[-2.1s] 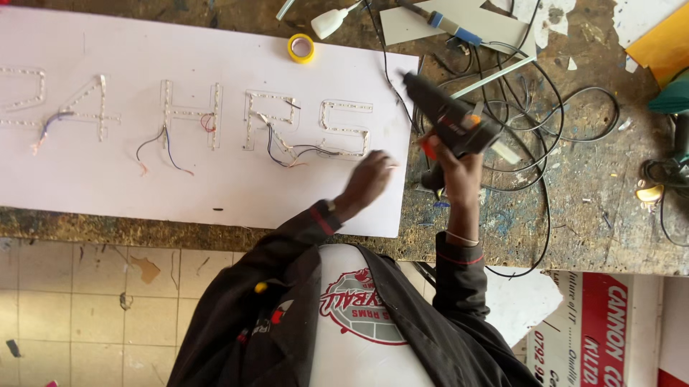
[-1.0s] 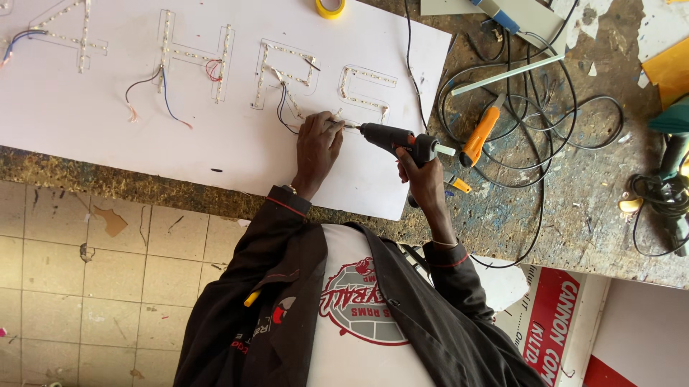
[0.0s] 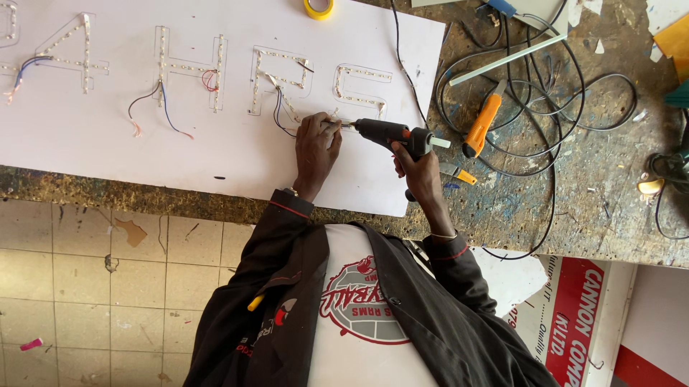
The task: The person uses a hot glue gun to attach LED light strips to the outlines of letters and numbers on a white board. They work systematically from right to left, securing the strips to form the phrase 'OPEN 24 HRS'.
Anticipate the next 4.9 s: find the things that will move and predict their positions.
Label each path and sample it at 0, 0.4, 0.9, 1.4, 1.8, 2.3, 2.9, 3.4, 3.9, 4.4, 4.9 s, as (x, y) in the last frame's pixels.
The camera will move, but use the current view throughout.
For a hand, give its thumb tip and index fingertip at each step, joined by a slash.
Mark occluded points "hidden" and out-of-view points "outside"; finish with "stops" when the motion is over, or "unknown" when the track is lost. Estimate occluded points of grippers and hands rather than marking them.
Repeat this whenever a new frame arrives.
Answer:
black hot glue gun: (395, 137) (396, 140) (394, 138) (396, 137) (430, 141) (429, 132) (426, 127) (400, 113) (402, 108) (382, 93) (410, 96)
right hand: (394, 144)/(394, 153) (396, 149)/(397, 160) (392, 147)/(394, 161) (395, 147)/(396, 159) (418, 151)/(420, 151) (418, 141)/(426, 155) (412, 135)/(417, 135) (397, 124)/(401, 133) (397, 119)/(399, 127) (379, 102)/(391, 111) (405, 104)/(410, 116)

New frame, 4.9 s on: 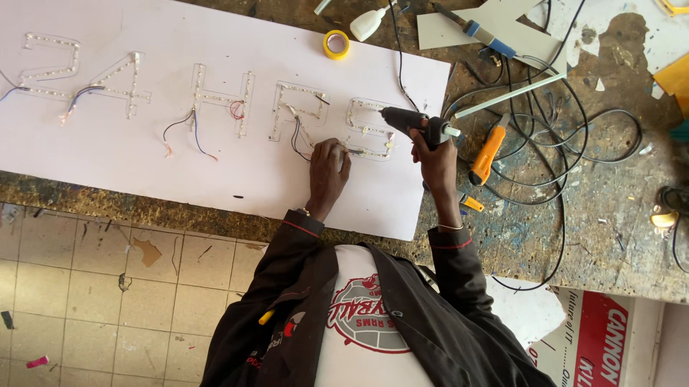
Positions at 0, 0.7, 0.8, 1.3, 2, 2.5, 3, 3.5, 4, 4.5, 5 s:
black hot glue gun: (416, 125) (413, 122) (428, 122) (437, 126) (434, 139) (402, 164) (388, 149) (389, 156) (385, 155) (354, 129) (321, 122)
left hand: (347, 153)/(345, 150) (346, 153)/(345, 152) (346, 154)/(345, 152) (345, 153)/(345, 153) (341, 155)/(342, 152) (332, 152)/(335, 134) (333, 158)/(334, 154) (335, 162)/(336, 159) (335, 163)/(337, 160) (302, 148)/(292, 134) (317, 155)/(305, 137)
right hand: (411, 131)/(416, 142) (413, 127)/(415, 141) (423, 127)/(422, 137) (430, 132)/(430, 153) (432, 146)/(428, 164) (401, 177)/(398, 177) (386, 160)/(388, 170) (385, 163)/(392, 180) (381, 162)/(386, 173) (349, 141)/(353, 139) (318, 127)/(327, 138)

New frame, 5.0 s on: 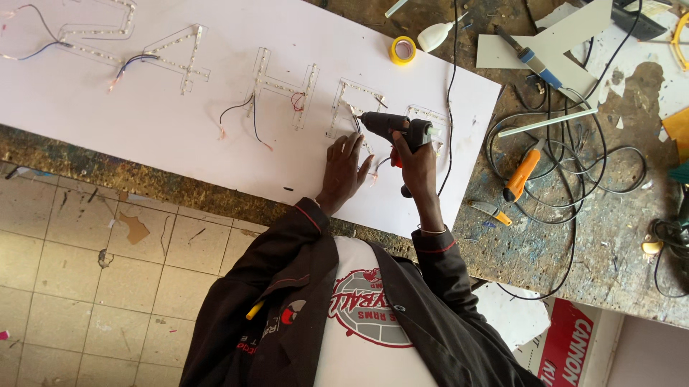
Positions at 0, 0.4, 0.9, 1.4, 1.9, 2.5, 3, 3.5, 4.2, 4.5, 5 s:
black hot glue gun: (396, 128) (394, 127) (391, 132) (393, 134) (396, 134) (412, 172) (417, 171) (402, 157) (397, 132) (394, 130) (398, 115)
left hand: (373, 156)/(363, 137) (370, 156)/(362, 137) (365, 156)/(361, 140) (363, 156)/(361, 141) (362, 157)/(361, 141) (346, 154)/(355, 154) (348, 154)/(354, 153) (347, 156)/(346, 157) (349, 156)/(350, 140) (350, 156)/(351, 144) (350, 157)/(350, 153)
right hand: (394, 132)/(397, 143) (392, 135)/(395, 148) (388, 137)/(391, 155) (388, 138)/(392, 159) (391, 137)/(396, 161) (409, 176)/(411, 198) (413, 176)/(419, 193) (398, 162)/(397, 183) (390, 137)/(399, 154) (386, 135)/(401, 148) (388, 119)/(400, 132)

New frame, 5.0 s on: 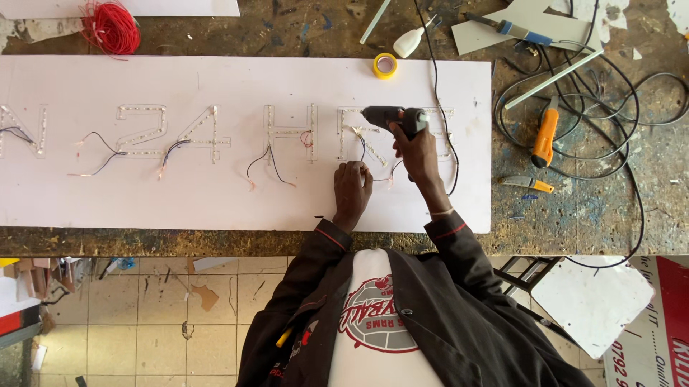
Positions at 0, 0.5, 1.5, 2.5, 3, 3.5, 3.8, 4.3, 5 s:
black hot glue gun: (395, 118) (393, 116) (450, 136) (418, 138) (378, 153) (379, 152) (379, 154) (385, 148) (379, 131)
left hand: (367, 171)/(365, 167) (367, 170)/(366, 168) (366, 141)/(360, 143) (314, 114)/(316, 119) (341, 161)/(334, 162) (337, 159)/(336, 155) (331, 159)/(330, 157) stops
right hand: (387, 124)/(402, 132) (387, 121)/(403, 134) (456, 140)/(452, 145) (413, 148)/(412, 143) (375, 160)/(385, 168) (377, 159)/(386, 172) (376, 161)/(386, 174) (381, 154)/(393, 164) (373, 137)/(389, 147)

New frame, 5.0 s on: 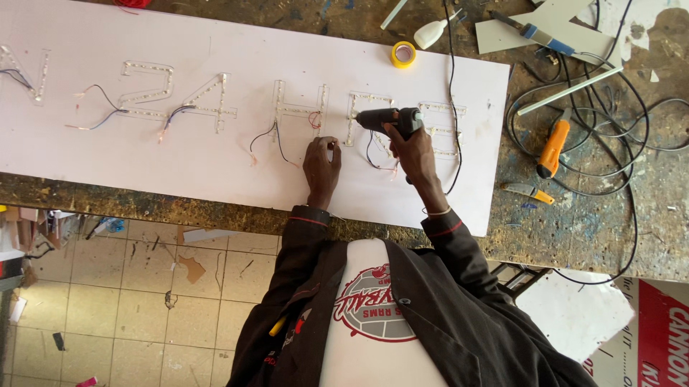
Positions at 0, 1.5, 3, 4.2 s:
black hot glue gun: (390, 120) (387, 106) (352, 110) (352, 120)
left hand: (336, 144)/(336, 142) (330, 143)/(328, 140) (306, 131)/(309, 119) (310, 131)/(308, 120)
right hand: (382, 126)/(397, 138) (383, 110)/(392, 120) (349, 111)/(358, 135) (348, 121)/(363, 143)

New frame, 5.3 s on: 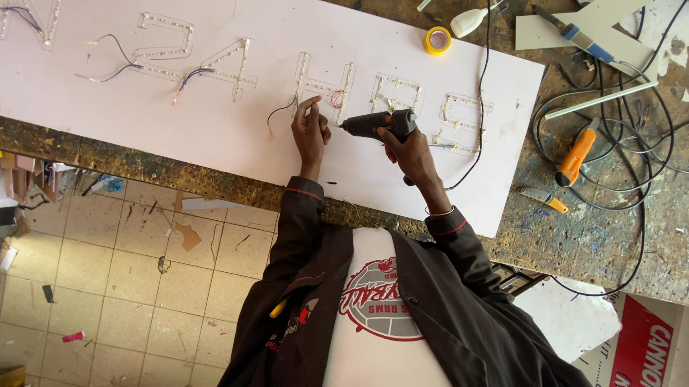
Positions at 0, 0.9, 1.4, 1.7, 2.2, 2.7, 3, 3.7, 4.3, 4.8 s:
black hot glue gun: (379, 126) (393, 75) (387, 65) (393, 75) (403, 54) (346, 55) (325, 82) (326, 80) (368, 64) (395, 82)
left hand: (313, 106)/(321, 98) (314, 110)/(321, 105) (316, 115)/(320, 112) (329, 126)/(334, 127) (282, 143)/(288, 140) (267, 126)/(269, 121) (279, 115)/(273, 110) (271, 113)/(271, 109) (268, 113)/(267, 106) (272, 117)/(273, 110)
right hand: (379, 130)/(391, 149) (395, 81)/(406, 81) (384, 69)/(394, 77) (383, 81)/(399, 86) (397, 72)/(399, 64) (341, 61)/(340, 66) (321, 86)/(327, 97) (321, 82)/(339, 90) (372, 60)/(370, 73) (404, 85)/(391, 95)

